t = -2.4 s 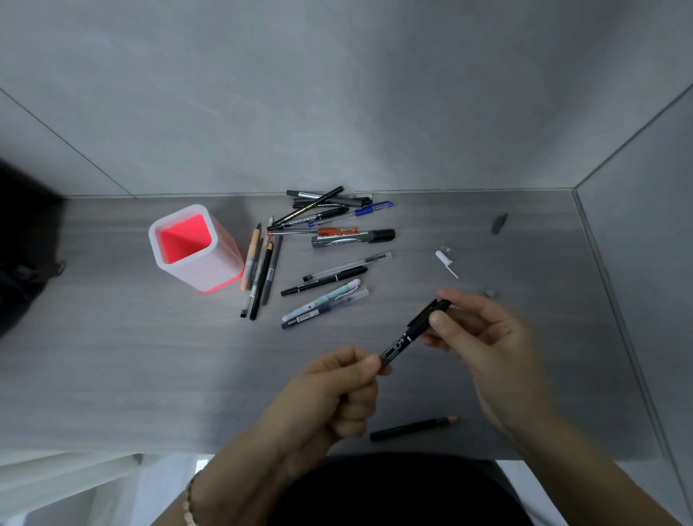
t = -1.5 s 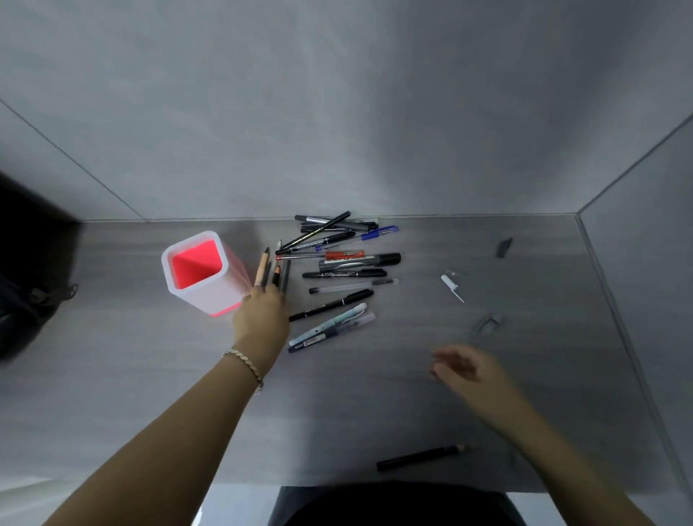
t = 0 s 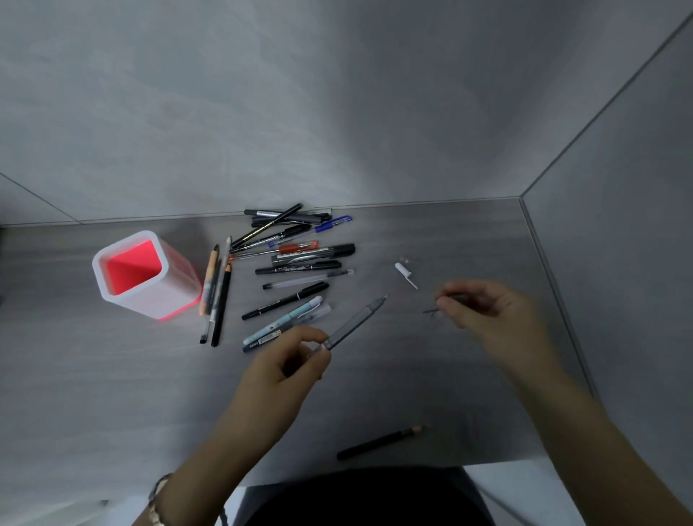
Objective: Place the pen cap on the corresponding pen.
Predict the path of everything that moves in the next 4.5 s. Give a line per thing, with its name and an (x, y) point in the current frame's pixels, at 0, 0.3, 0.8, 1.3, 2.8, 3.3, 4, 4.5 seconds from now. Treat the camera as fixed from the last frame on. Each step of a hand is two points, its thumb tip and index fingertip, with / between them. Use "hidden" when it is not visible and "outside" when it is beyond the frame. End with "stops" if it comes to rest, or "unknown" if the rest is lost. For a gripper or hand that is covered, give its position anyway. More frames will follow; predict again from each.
grey pen: (349, 326) (360, 351) (357, 375) (357, 382) (289, 309) (282, 313) stops
dark grey pen cap: (450, 302) (438, 309) (415, 337) (416, 343) (316, 294) (317, 294) hidden hidden
black cosmetic pencil: (222, 303) (222, 303) (222, 303) (222, 303) (222, 303) (207, 286) (323, 335) (340, 354)
small clear pencil cap: (407, 262) (407, 262) (407, 262) (407, 262) (407, 262) (407, 262) (407, 262) (418, 273)
left hand: (335, 350)/(337, 350) (340, 375)/(346, 362) (344, 395)/(349, 376) (345, 399)/(348, 378) (268, 323)/(266, 314) (220, 313)/(214, 297) (309, 344)/(319, 352) (327, 359)/(337, 359)
right hand: (435, 301)/(442, 289) (431, 305)/(431, 292) (418, 322)/(402, 308) (436, 330)/(415, 311) (408, 345)/(402, 343) (393, 350)/(385, 345) (461, 310)/(456, 299) (417, 275)/(412, 268)

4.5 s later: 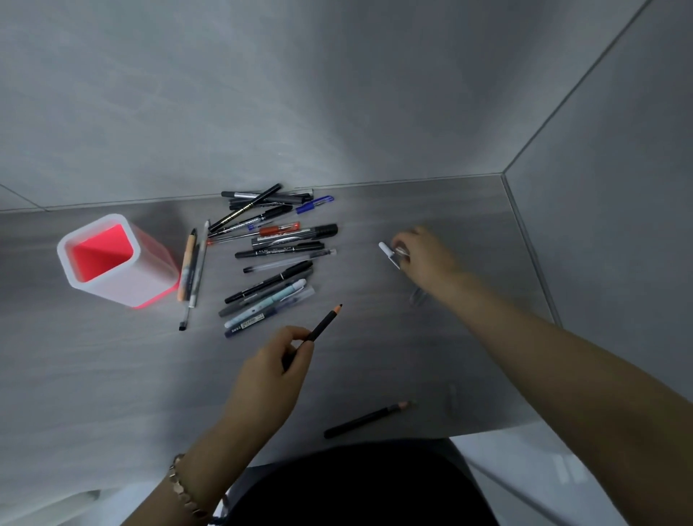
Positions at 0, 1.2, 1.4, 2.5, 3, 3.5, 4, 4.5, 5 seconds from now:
black cosmetic pencil: (318, 330) (316, 360) (319, 365) (257, 255) stops
small clear pencil cap: (401, 252) (368, 314) (354, 333) hidden hidden hidden hidden hidden hidden
white pen: (199, 264) (199, 264) (199, 264) (196, 240) (203, 286) (287, 302) (295, 293) (331, 322) (347, 325)
white pen cap: (388, 253) (388, 253) (388, 253) (388, 253) (388, 253) (388, 253) (389, 255) (390, 287) (390, 298)
thin grey gel pen: (189, 290) (189, 290) (189, 290) hidden (191, 299) (281, 358) (290, 348) (300, 341) (285, 344)
left hand: (310, 339)/(319, 339) (318, 361)/(331, 359) (326, 364)/(337, 366) (194, 288)/(194, 269) (202, 318)/(187, 309) (288, 332)/(308, 338) (302, 331)/(318, 332) (310, 344)/(319, 373) (311, 371)/(322, 351)
right hand: (400, 254)/(395, 247) (385, 290)/(389, 285) (367, 309)/(369, 305) (383, 322)/(377, 322) (376, 319)/(367, 319) (399, 303)/(380, 296) (382, 254)/(388, 256) (402, 271)/(390, 269) (402, 288)/(389, 280)

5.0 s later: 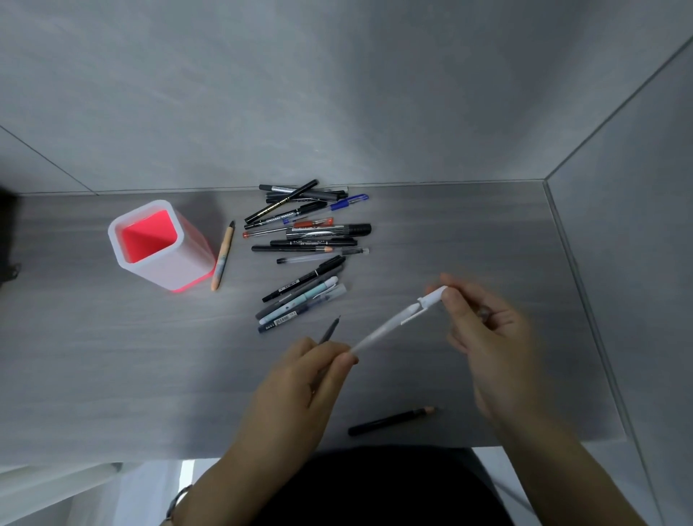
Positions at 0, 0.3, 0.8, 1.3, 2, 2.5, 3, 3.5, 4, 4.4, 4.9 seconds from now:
white pen: (392, 323) (389, 337) (371, 340) (317, 263) (312, 267) stops
white pen cap: (431, 299) (418, 320) (395, 324) (342, 249) stops
thin grey gel pen: (326, 337) (330, 340) (319, 339) (283, 249) (365, 347) (383, 354) (382, 356) (302, 263) (282, 272) stops
clear pen cap: hidden hidden hidden hidden (447, 323) (427, 317) (407, 323) hidden hidden hidden hidden
peach pen: (222, 256) (222, 256) (222, 256) (222, 256) (222, 256) (222, 256) (222, 256) (222, 256) (228, 246) (324, 318) (365, 343)
translucent grey pen cap: (458, 292) (458, 292) (458, 292) (458, 292) (458, 292) (458, 292) (458, 292) (456, 299) (455, 294) (435, 275) (417, 294)
left hand: (351, 366)/(359, 347) (355, 366)/(357, 353) (339, 352)/(347, 375) (271, 275)/(283, 237) (355, 362)/(362, 359) (370, 378)/(377, 369) (380, 382)/(392, 374) (260, 262)/(268, 242) (228, 275)/(225, 241) (321, 323)/(333, 329) (359, 352)/(371, 346)
right hand: (443, 290)/(432, 281) (424, 317)/(421, 302) (401, 327)/(400, 308) (429, 356)/(416, 338) (420, 334)/(428, 321) (418, 326)/(423, 293) (402, 334)/(397, 305) (444, 309)/(451, 287) (447, 303)/(449, 292) (422, 284)/(437, 253) (405, 314)/(422, 263)

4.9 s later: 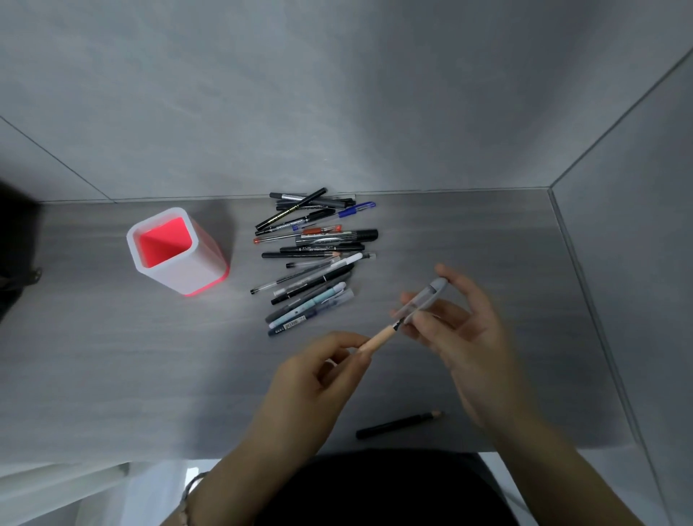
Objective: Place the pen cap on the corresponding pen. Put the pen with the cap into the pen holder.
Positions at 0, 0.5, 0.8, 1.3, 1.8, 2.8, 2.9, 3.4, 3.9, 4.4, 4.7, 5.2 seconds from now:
pink and white pen holder: (177, 253) (177, 253) (177, 253) (177, 253) (177, 253) (167, 272) (172, 279) (293, 331) (323, 350) (304, 336) (237, 330) (221, 333)
grey pen: (307, 298) (307, 298) (307, 298) (307, 298) (307, 298) (307, 298) (307, 298) (307, 298) (307, 298) (307, 298) (307, 298) (317, 288)
peach pen: (374, 343) (391, 335) (429, 335) (489, 386) (360, 370) (406, 316) (413, 320) (472, 297) (346, 327) (287, 354) (231, 331) (214, 330)
translucent grey pen cap: (423, 297) (419, 308) (449, 308) (514, 351) (373, 305) hidden hidden hidden hidden hidden (265, 312) (247, 313)
black cosmetic pencil with clear cap: (398, 424) (398, 424) (398, 424) (406, 401) (363, 338) (410, 318) (414, 316) (470, 293) (370, 291) (299, 344) (236, 331) (221, 331)
pair of light blue and navy pens: (310, 309) (310, 309) (310, 309) (310, 309) (310, 309) (311, 309) (317, 319) (324, 333) (324, 344) (291, 311) (221, 305) (204, 305)
left hand: (368, 353)/(379, 347) (386, 339)/(393, 356) (406, 319)/(421, 341) (394, 400)/(380, 388) (357, 327)/(356, 338) (192, 288)/(128, 242) (203, 302)/(134, 254) (316, 370)/(284, 291) (350, 396)/(313, 324) (342, 381)/(293, 307) (269, 362)/(210, 304) (255, 360)/(190, 303)
right hand: (412, 316)/(428, 268) (419, 331)/(416, 283) (439, 312)/(449, 283) (502, 348)/(507, 327) (354, 302)/(343, 303) (344, 316)/(346, 297) (354, 323)/(354, 306) (373, 325)/(358, 306) (414, 226)/(411, 190) (335, 312)/(325, 282) (341, 278)/(333, 265) (352, 307)/(350, 286)

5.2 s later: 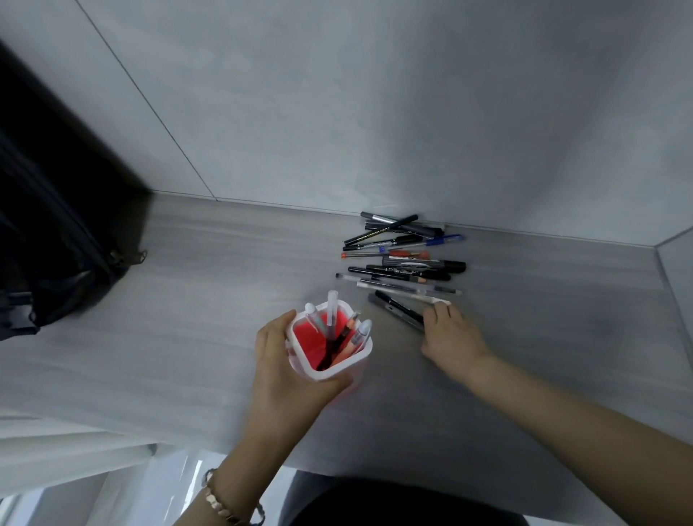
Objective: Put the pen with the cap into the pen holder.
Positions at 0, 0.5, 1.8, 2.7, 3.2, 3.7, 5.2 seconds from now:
pink and white pen holder: (329, 345) (347, 344) (331, 345) (412, 356) (360, 338) (341, 338) (405, 344)
grey pen: (398, 312) (452, 286) (346, 352) (444, 372) (386, 347) (366, 347) hidden
black cosmetic pencil: (387, 274) (387, 274) (387, 274) (387, 274) (387, 274) (394, 288) (401, 330)
white pen: (403, 293) (403, 293) (399, 302) (445, 341) (370, 326) (351, 323) (389, 298)
white pen cap: (440, 292) (440, 292) hidden (477, 326) (384, 312) (362, 311) (391, 290)
thin grey gel pen: (377, 282) (377, 282) (383, 300) (418, 336) (363, 322) (344, 320) hidden
peach pen: (350, 346) (367, 351) (342, 330) hidden hidden hidden hidden
translucent grey pen cap: (363, 331) (382, 336) (348, 313) hidden hidden hidden hidden
black cosmetic pencil with clear cap: (337, 345) (352, 346) (335, 325) hidden hidden hidden hidden
pair of light blue and navy pens: (324, 317) (342, 316) (322, 321) (403, 322) (349, 309) (331, 309) hidden
slim black twin marker: (402, 308) (452, 295) (358, 338) (440, 359) (389, 333) (370, 330) hidden
frosted clear gel pen: (417, 286) (417, 286) (417, 286) (417, 286) (417, 286) (405, 300) hidden
left hand: (357, 378)/(303, 310) (371, 380)/(325, 307) (354, 382)/(308, 316) (433, 405)/(409, 315) (381, 377)/(342, 304) (364, 376)/(321, 307) (419, 388)/(397, 305)
right hand: (433, 337)/(431, 315) (463, 314)/(445, 296) (420, 314)/(414, 302) (441, 314)/(435, 301) (436, 283)/(430, 268) (433, 307)/(423, 292) (412, 295)/(412, 256)

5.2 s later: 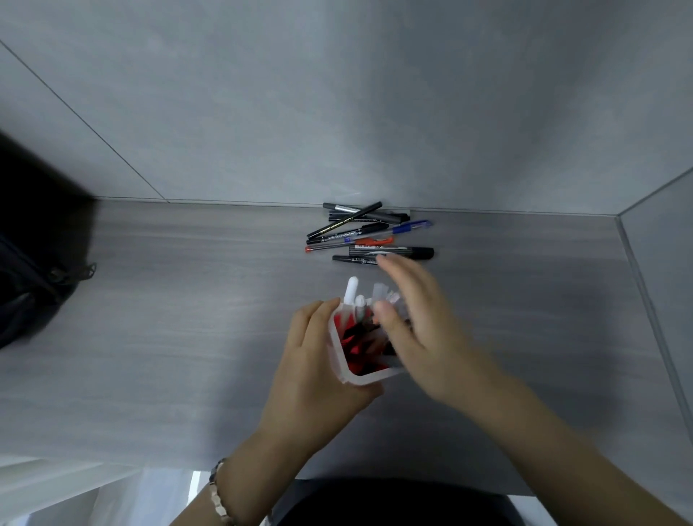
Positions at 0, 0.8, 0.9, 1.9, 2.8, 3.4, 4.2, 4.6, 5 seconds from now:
pink and white pen holder: (368, 345) (301, 327) (303, 328) (357, 341) (299, 306) (315, 326) (359, 334) (322, 320) (288, 313)
black marker with white lettering: (360, 259) (384, 283) (402, 277) (361, 332) hidden hidden hidden hidden hidden
grey pen: hidden (327, 332) (329, 334) hidden (332, 311) (348, 334) (347, 334) (347, 334) (316, 321)
black cosmetic pencil: (363, 331) (294, 316) (298, 317) hidden hidden hidden hidden hidden hidden
white pen: (349, 298) (275, 293) (278, 294) (331, 299) (273, 272) (291, 290) (341, 287) (302, 280) (264, 274)
white pen cap: (351, 289) (275, 281) (277, 282) (331, 289) (273, 262) (292, 280) (343, 279) (304, 271) (265, 266)
slim black twin marker: hidden (330, 314) (334, 315) hidden (332, 293) (349, 316) hidden hidden hidden
thick black and grey marker: (392, 252) (385, 280) (401, 272) (358, 328) (297, 300) (313, 321) (354, 314) (317, 304) (280, 296)
red gel pen: (350, 245) (350, 245) (350, 245) (350, 245) (342, 258) (396, 286) (379, 338) (334, 312) (300, 300)
blue gel pen: (379, 232) (379, 232) (379, 232) (379, 232) (350, 255) (403, 294) (369, 310) (354, 316) (319, 302)
left hand: (385, 389)/(356, 305) (322, 366)/(279, 293) (325, 367)/(281, 293) (386, 382)/(350, 311) (324, 343)/(280, 273) (336, 365)/(297, 292) (378, 372)/(358, 300) (347, 359)/(302, 290) (313, 347)/(264, 283)
right hand: (365, 298)/(366, 253) (394, 295)/(402, 290) (404, 294)/(413, 298) (377, 330)/(372, 293) (364, 262)/(368, 249) (431, 301)/(410, 293) (369, 322)/(381, 248) (373, 236)/(365, 219) (355, 244)/(363, 227)

